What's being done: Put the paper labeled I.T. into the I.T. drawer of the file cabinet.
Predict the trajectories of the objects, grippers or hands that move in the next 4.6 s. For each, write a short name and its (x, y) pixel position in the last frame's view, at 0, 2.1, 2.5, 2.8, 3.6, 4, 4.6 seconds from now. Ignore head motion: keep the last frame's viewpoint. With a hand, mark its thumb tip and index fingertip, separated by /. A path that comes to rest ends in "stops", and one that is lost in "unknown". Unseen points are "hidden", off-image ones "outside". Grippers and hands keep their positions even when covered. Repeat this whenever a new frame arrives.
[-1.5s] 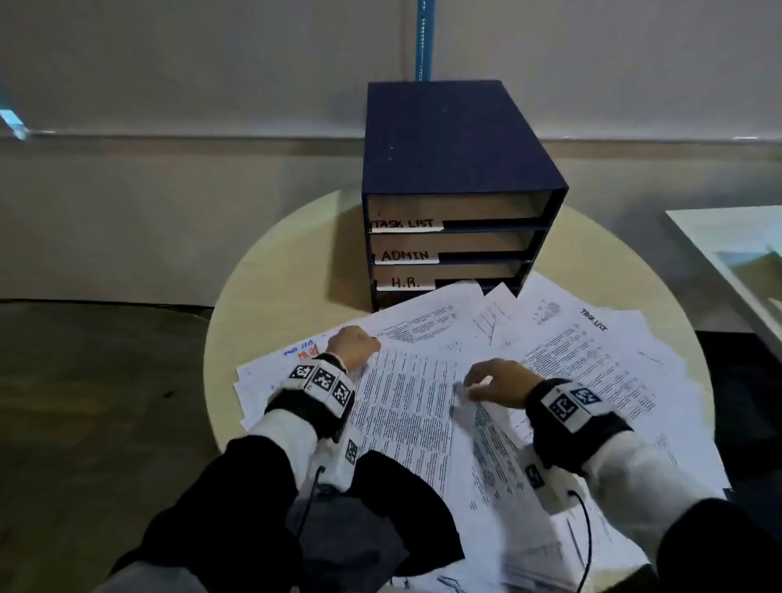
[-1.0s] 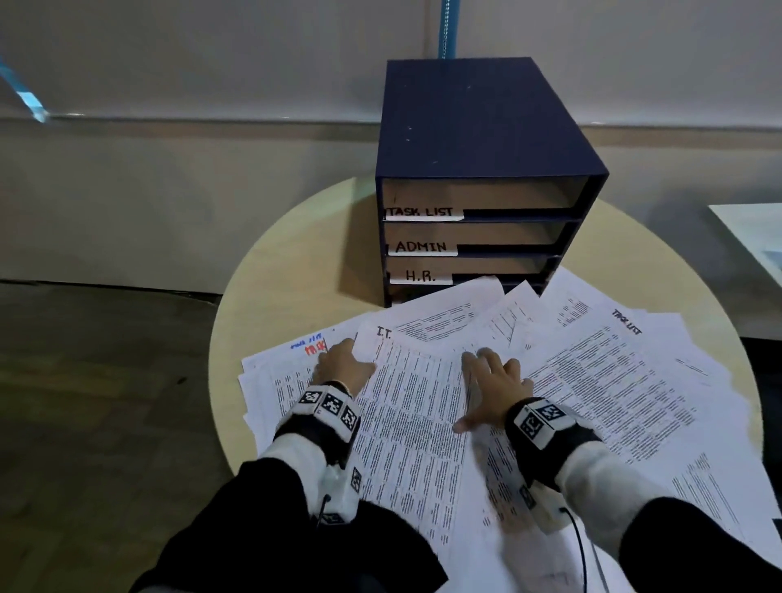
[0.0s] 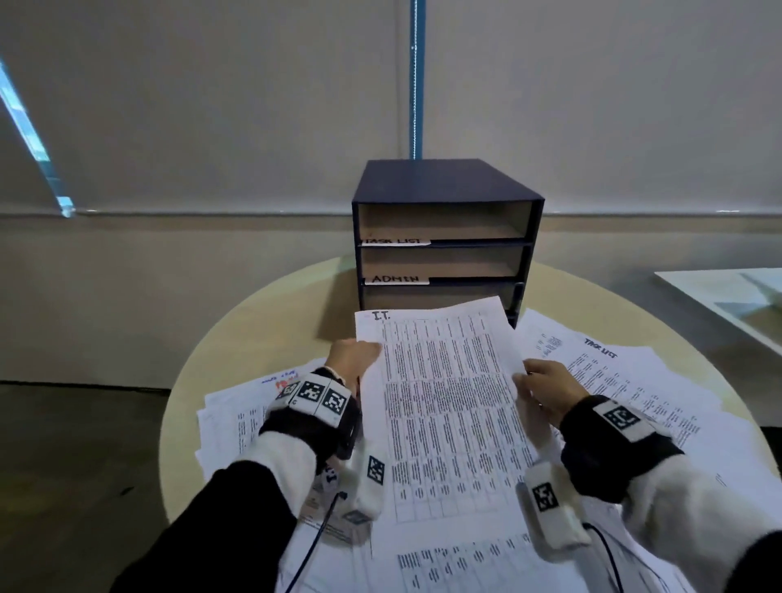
printed sheet labeled I.T. in black: (447, 410) (450, 385) (457, 365) (445, 348) hidden hidden hidden
left hand: (383, 348)/(381, 345) (380, 332)/(380, 332) (403, 345)/(405, 340) (395, 365)/(399, 368) (403, 360)/(408, 352) (399, 349)/(391, 354) (399, 353)/(392, 361)
right hand: (519, 384)/(511, 390) (508, 373)/(510, 377) (512, 361)/(507, 360) (496, 344)/(498, 346) (479, 328)/(479, 324) (478, 332)/(475, 328) (463, 364)/(455, 367)

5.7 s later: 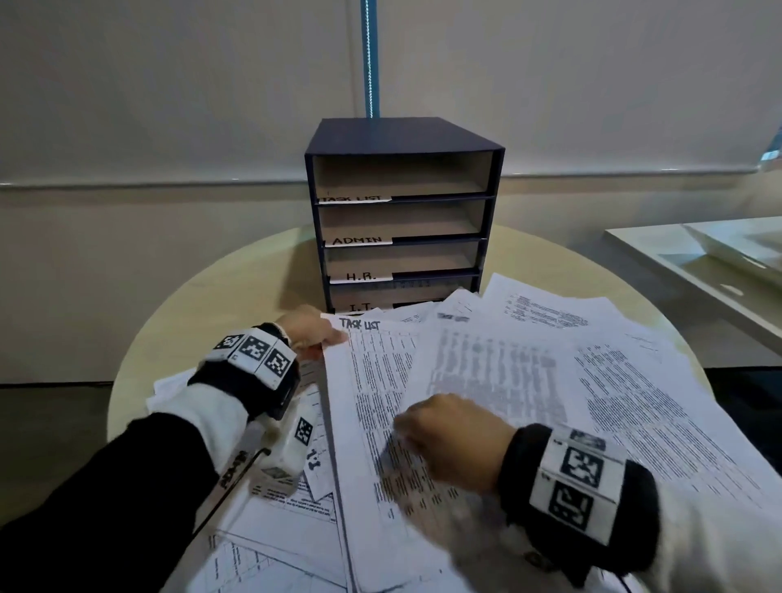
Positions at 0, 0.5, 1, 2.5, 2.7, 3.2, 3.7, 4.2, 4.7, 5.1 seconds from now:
printed sheets labeled Task List: (422, 428) (423, 416) (427, 416) (417, 216) (418, 262) (415, 299) (407, 239) (396, 188) (389, 181) (386, 179)
left hand: (343, 342)/(339, 341) (350, 328)/(353, 325) (350, 302)/(353, 311) (353, 177)/(355, 181) (361, 211)/(359, 207) (336, 269)/(340, 260) (330, 212)/(334, 210) (338, 202)/(346, 205) (350, 207)/(337, 208) (366, 214)/(346, 200)
right hand: (425, 433)/(414, 443) (381, 348)/(375, 317) (408, 293)/(406, 288) (479, 200)/(490, 183) (472, 205)/(492, 193) (481, 261)/(490, 220) (486, 273)/(477, 265) (460, 191)/(457, 190) (450, 181)/(450, 179) (433, 188)/(428, 182)

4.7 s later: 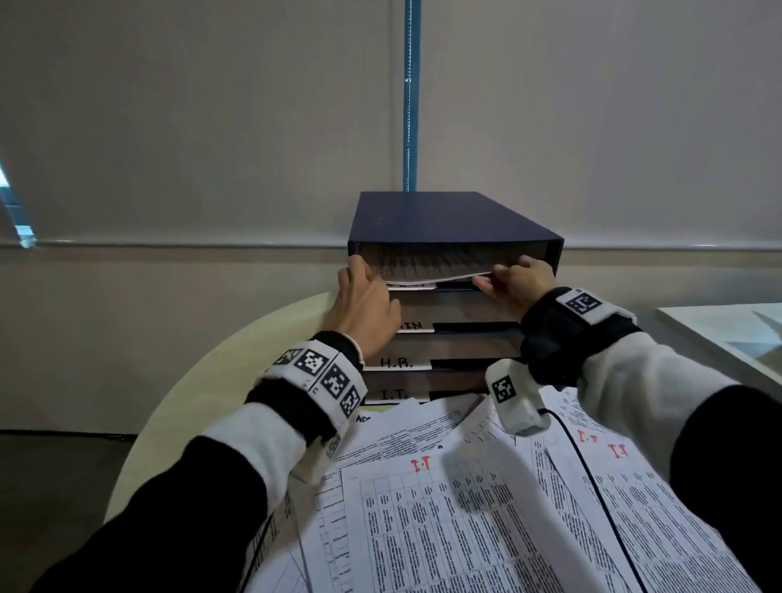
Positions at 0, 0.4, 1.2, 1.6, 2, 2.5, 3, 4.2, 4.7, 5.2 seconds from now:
printed sheets labeled I.T. in red: (452, 532) (452, 532) (452, 532) (452, 532) (453, 529) (452, 405) (420, 343) (424, 321) (421, 301) (459, 366)
left hand: (392, 295)/(378, 294) (409, 302)/(386, 283) (420, 435)/(393, 429) (387, 482)/(375, 455) (400, 409)/(402, 408) (417, 393)/(416, 378) (373, 330)/(376, 309) (380, 301)/(380, 297) (371, 283)/(372, 279) (410, 298)/(419, 298)
right hand: (501, 269)/(498, 264) (483, 276)/(478, 270) (466, 461)/(454, 441) (473, 568)/(449, 495) (479, 505)/(492, 404) (547, 402)/(530, 385) (585, 462)/(585, 473) (509, 328)/(507, 292) (537, 455)/(536, 411) (471, 306)/(473, 286)

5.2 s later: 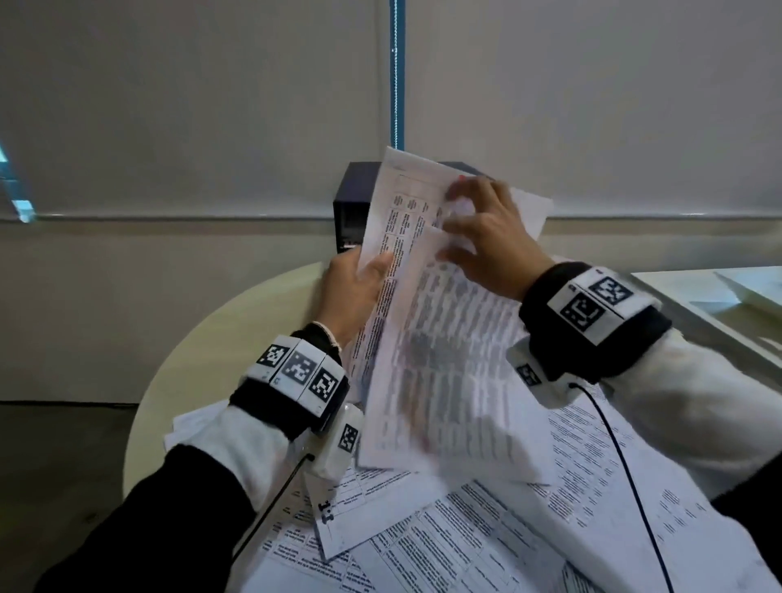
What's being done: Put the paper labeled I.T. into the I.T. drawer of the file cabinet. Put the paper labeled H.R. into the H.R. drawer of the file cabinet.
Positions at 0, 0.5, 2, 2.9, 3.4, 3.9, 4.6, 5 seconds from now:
printed sheets labeled I.T. in red: (440, 324) (447, 329) (454, 429) (436, 377) (417, 334) hidden hidden hidden
printed sheet labeled H.R.: (457, 421) (457, 421) (457, 421) (457, 421) (457, 421) (457, 421) (457, 421) (529, 436)
left hand: (385, 247)/(394, 249) (409, 267)/(411, 263) (389, 410)/(387, 416) (371, 347)/(373, 336) (364, 346)/(380, 353) (375, 341)/(384, 350) (424, 394)/(411, 383) (421, 398)/(423, 377)
right hand: (436, 254)/(439, 237) (408, 200)/(430, 185) (521, 378)/(511, 375) (501, 404)/(488, 385) (475, 343)/(472, 338) (464, 335)/(463, 326) (481, 391)/(476, 377) (482, 435)/(479, 380)

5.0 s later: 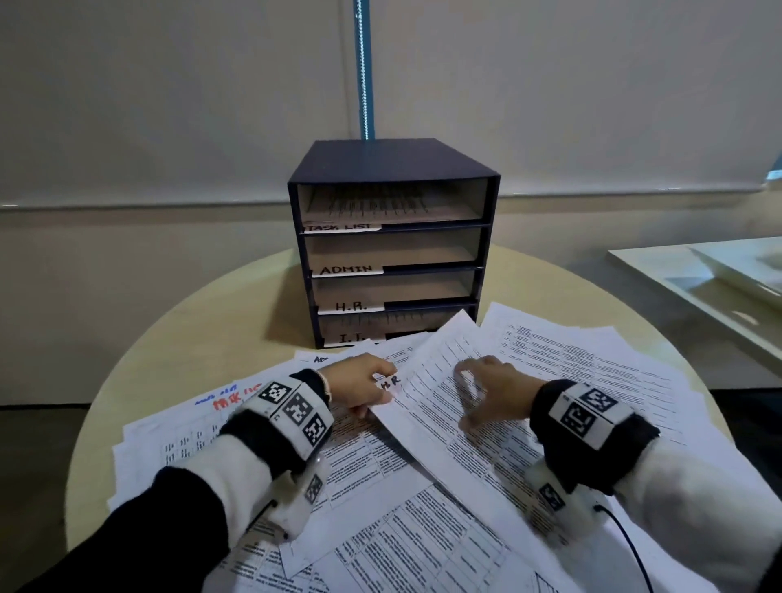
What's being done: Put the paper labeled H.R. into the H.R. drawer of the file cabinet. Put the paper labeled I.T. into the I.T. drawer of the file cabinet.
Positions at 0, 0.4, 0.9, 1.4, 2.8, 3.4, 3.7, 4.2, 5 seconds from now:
printed sheet labeled H.R.: (495, 440) (435, 456) (353, 253) (384, 343) (408, 317) (391, 286) stops
left hand: (392, 392)/(396, 368) (356, 356)/(356, 364) (303, 247)/(311, 239) (334, 338)/(340, 338) (353, 315)/(361, 324) (353, 328)/(342, 314) (369, 321)/(345, 307) (366, 326)/(341, 308) (302, 427)/(274, 367)
right hand: (457, 427)/(454, 368) (475, 400)/(474, 397) (458, 322)/(455, 305) (451, 342)/(448, 348) (469, 351)/(460, 351) (423, 295)/(419, 298) (421, 294)/(414, 296) (398, 312)/(399, 309) (454, 400)/(438, 397)

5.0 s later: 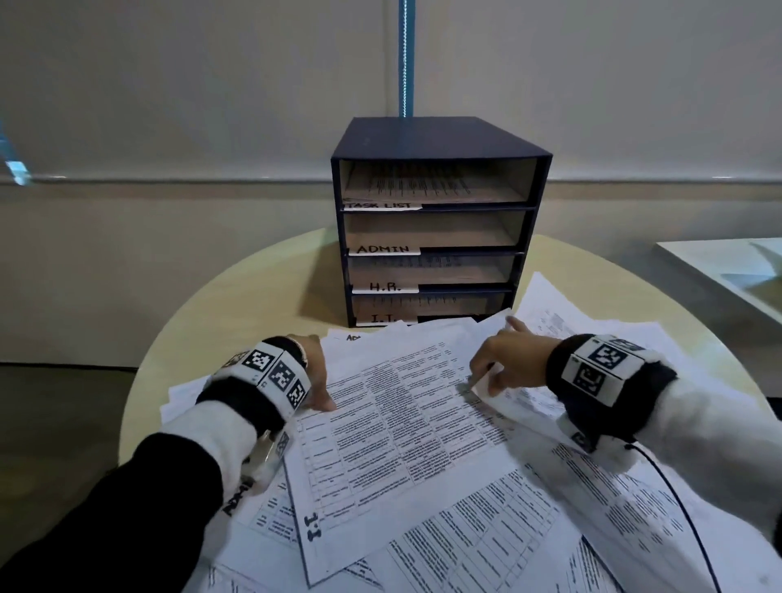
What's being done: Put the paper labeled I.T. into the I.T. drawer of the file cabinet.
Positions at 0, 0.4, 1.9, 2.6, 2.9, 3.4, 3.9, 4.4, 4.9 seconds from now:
bunch of printed sheets labeled I.T. in dark ink: (397, 434) (421, 431) (477, 420) (458, 471) (458, 472) (453, 430) (470, 405) (447, 397) (460, 346)
left hand: (335, 400)/(309, 341) (370, 349)/(378, 353) (366, 347)/(375, 339) (319, 356)/(313, 353) (323, 363)/(330, 359) (373, 276)/(378, 286) (340, 302)/(343, 297) (392, 256)/(408, 258) (398, 237)/(405, 254)
right hand: (488, 386)/(471, 381) (431, 365)/(415, 358) (519, 338)/(507, 335) (482, 374)/(475, 387) (464, 380)/(449, 374) (476, 315)/(459, 305) (537, 308)/(521, 307) (461, 282)/(445, 273) (478, 200)/(463, 199)

